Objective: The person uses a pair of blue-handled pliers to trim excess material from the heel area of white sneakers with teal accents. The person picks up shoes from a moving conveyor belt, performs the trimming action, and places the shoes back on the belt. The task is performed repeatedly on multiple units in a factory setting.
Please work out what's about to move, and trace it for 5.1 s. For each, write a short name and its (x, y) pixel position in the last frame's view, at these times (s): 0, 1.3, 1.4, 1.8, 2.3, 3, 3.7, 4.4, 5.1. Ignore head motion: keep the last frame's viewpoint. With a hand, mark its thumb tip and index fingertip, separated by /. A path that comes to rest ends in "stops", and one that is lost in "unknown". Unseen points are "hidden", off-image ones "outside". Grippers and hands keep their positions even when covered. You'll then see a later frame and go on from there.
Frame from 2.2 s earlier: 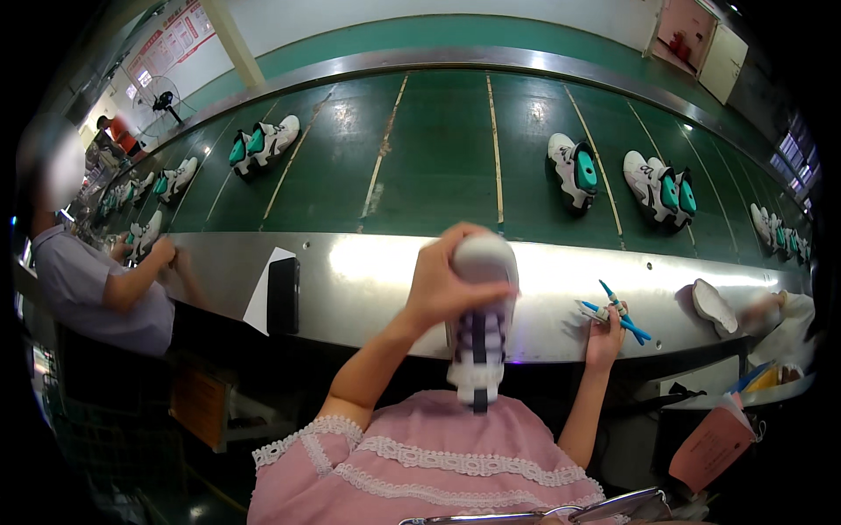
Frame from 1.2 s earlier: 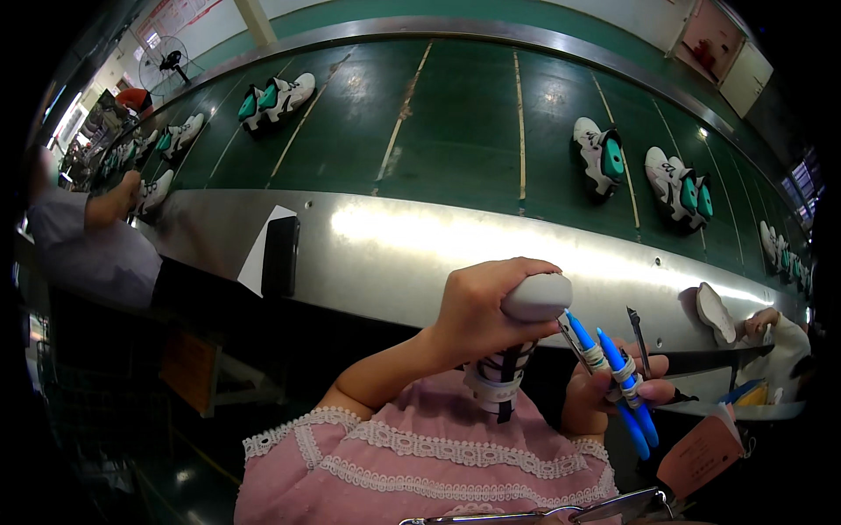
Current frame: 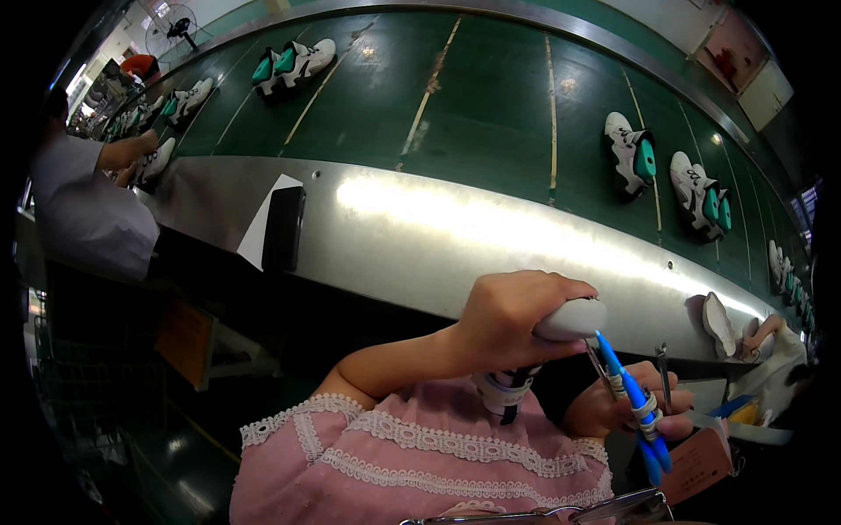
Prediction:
bundle of blue pens and metal tools: (633, 399) (609, 345) (610, 341) (662, 326) (626, 362) (585, 371) (569, 350) (527, 329) (589, 332)
white sneaker with teal insert: (539, 348) (479, 274) (477, 275) (473, 272) (507, 273) (504, 272) (494, 263) (484, 236) (459, 284)
left hand: (575, 341)/(589, 294) (473, 352)/(479, 313) (471, 355)/(491, 369) (475, 342)/(487, 282) (514, 335)/(536, 239) (502, 339)/(523, 236) (486, 320)/(498, 212) (476, 292)/(480, 165) (436, 343)/(438, 370)
right hand: (627, 416)/(659, 411) (638, 329)/(623, 328) (635, 320)/(618, 328) (688, 303)/(657, 317) (658, 359)/(620, 342) (608, 383)/(589, 353) (571, 353)/(564, 326) (488, 326)/(519, 299) (610, 323)/(597, 329)

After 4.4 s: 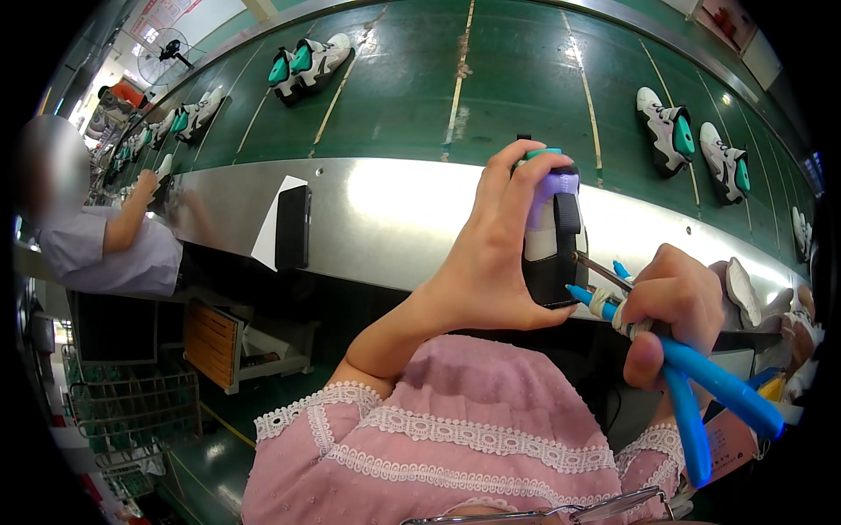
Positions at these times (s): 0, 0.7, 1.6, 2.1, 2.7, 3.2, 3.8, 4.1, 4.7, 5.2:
bundle of blue pens and metal tools: (650, 335) (649, 314) (608, 277) (553, 193) (537, 196) (536, 188) (543, 174) (541, 170) (547, 159) (532, 254)
white sneaker with teal insert: (549, 226) (521, 274) (640, 127) stops
white sneaker with teal insert: (321, 60) (321, 60) (321, 60) (321, 60) (325, 57) (378, 146) (439, 194) (458, 191) (418, 242) (407, 241)
left hand: (567, 291)/(575, 165) (502, 336)/(508, 363) (461, 187)/(458, 142) (342, 111)/(302, 104) (327, 68)/(308, 67) (365, 176)/(348, 157) (413, 139)/(406, 139) (457, 140)/(446, 128) (462, 207)/(460, 169) (452, 212)/(450, 168)
right hand: (625, 338)/(634, 304) (668, 303)/(656, 310) (626, 255)/(616, 269) (555, 162)/(549, 179) (538, 168)/(534, 189) (545, 157)/(537, 171) (559, 152)/(548, 159) (556, 150)/(546, 158) (545, 154)/(552, 147) (515, 240)/(573, 248)

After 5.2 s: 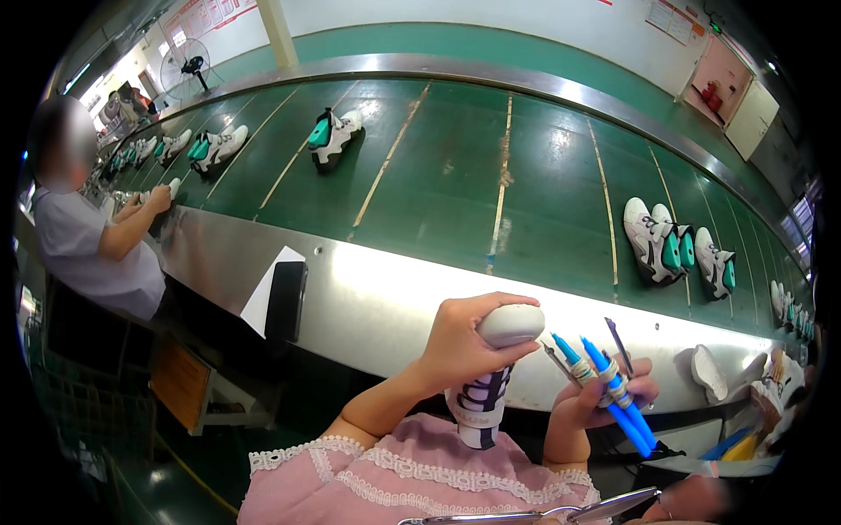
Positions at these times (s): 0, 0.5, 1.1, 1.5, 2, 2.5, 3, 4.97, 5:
bundle of blue pens and metal tools: (602, 383) (575, 390) (591, 392) (631, 391) (548, 392) (544, 388) (563, 423) (478, 429) (477, 429)
white sneaker with teal insert: (490, 367) (488, 365) (489, 377) (478, 334) (447, 346) (440, 345) (448, 352) (427, 343) (426, 343)
left hand: (532, 344)/(536, 305) (527, 340)/(534, 302) (527, 349)/(536, 309) (515, 291)/(504, 257) (455, 298)/(436, 262) (427, 407)/(433, 432) (456, 413)/(454, 323) (433, 396)/(422, 307) (432, 396)/(423, 307)
right hand: (594, 375)/(628, 376) (557, 385)/(602, 392) (564, 380)/(620, 388) (619, 378)/(644, 379) (576, 377)/(559, 378) (561, 368)/(547, 381) (591, 414)/(563, 407) (472, 432)/(477, 413) (468, 435)/(477, 414)

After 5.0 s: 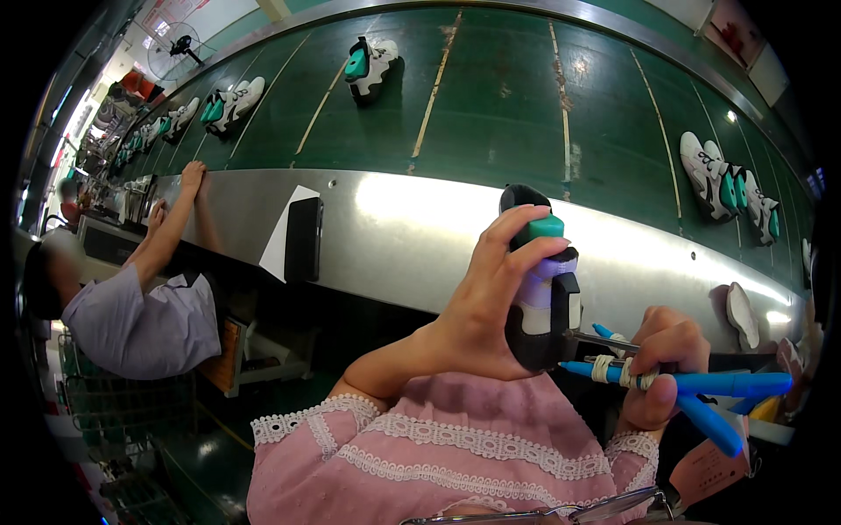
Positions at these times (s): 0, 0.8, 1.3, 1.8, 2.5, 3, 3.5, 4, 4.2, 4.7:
bundle of blue pens and metal tools: (650, 377) (651, 334) (626, 310) (613, 311) (609, 309) (603, 310) (607, 304) (604, 300) (603, 287) (633, 327)
white sneaker with teal insert: (540, 282) (521, 256) (497, 278) (530, 120) stops
white sneaker with teal insert: (372, 68) (372, 68) (372, 68) (372, 68) (371, 68) (384, 134) (444, 219) (460, 219) (463, 215) (457, 340)
left hand: (560, 342)/(568, 241) (538, 314)/(537, 188) (480, 350)/(498, 370) (540, 191)/(545, 151) (381, 80)/(341, 68) (371, 152)/(358, 134) (437, 289)/(407, 229) (456, 158)/(441, 163) (478, 156)/(469, 150) (507, 334)/(517, 278)
right hand: (657, 385)/(636, 359) (689, 330)/(669, 319) (651, 292)/(639, 301) (635, 300)/(621, 308) (632, 295)/(620, 304) (629, 299)/(615, 306) (631, 292)/(619, 299) (629, 291)/(617, 294) (634, 289)/(622, 280) (634, 323)/(654, 321)

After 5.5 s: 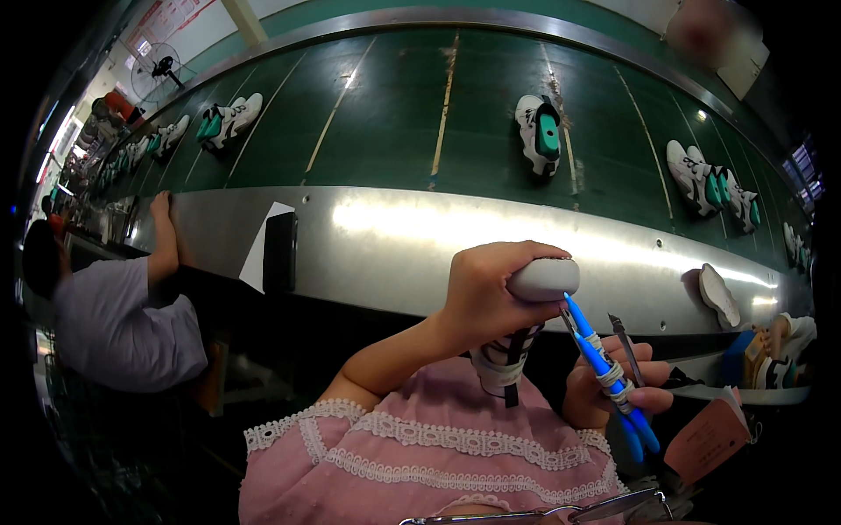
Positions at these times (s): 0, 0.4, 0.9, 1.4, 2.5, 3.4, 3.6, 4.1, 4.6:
bundle of blue pens and metal tools: (608, 371) (609, 378) (661, 394) (579, 348) (588, 349) (522, 365) (521, 362) (491, 327) (478, 237)
white sneaker with teal insert: (519, 322) (512, 324) (508, 308) (468, 276) (444, 276) (429, 271) (426, 269) (421, 260) (425, 218)
left hand: (561, 307)/(564, 260) (556, 311)/(560, 265) (551, 273)/(535, 225) (485, 220)/(458, 202) (467, 346)/(457, 254) unknown
right hand: (584, 370)/(627, 387) (571, 385)/(636, 388) (658, 381)/(684, 382) (588, 337)/(596, 324) (618, 334)/(589, 336) (538, 378)/(527, 352) (537, 373)/(526, 348) (472, 324)/(487, 318) (450, 225)/(468, 225)

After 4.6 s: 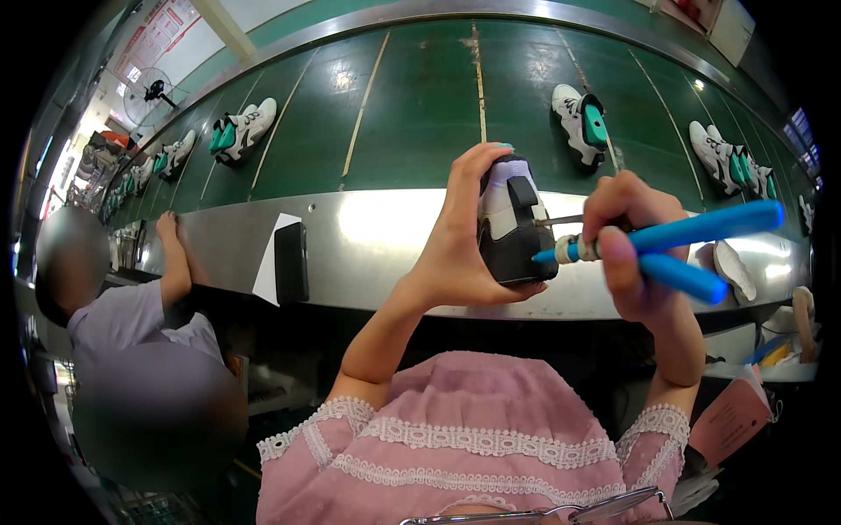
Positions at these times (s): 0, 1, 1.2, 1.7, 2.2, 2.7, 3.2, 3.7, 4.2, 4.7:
bundle of blue pens and metal tools: (624, 245) (600, 286) (584, 271) (503, 207) (510, 199) (501, 205) (496, 204) (496, 200) (490, 202) (481, 203)
white sneaker with teal insert: (514, 220) (545, 125) stops
left hand: (538, 280)/(513, 155) (544, 221)/(552, 166) (511, 208)/(512, 176) (410, 147)/(414, 146) (424, 165)/(404, 174) (415, 169)/(397, 175) (411, 175)/(394, 174) (409, 173)/(399, 164) (337, 152)/(396, 144) (370, 152)/(407, 155)
right hand: (603, 236)/(605, 232) (622, 264)/(613, 273) (605, 243)/(598, 255) (503, 178)/(503, 194) (508, 173)/(508, 187) (501, 176)/(500, 189) (496, 175)/(495, 187) (494, 173)/(494, 186) (489, 173)/(487, 185) (481, 175)/(482, 187)

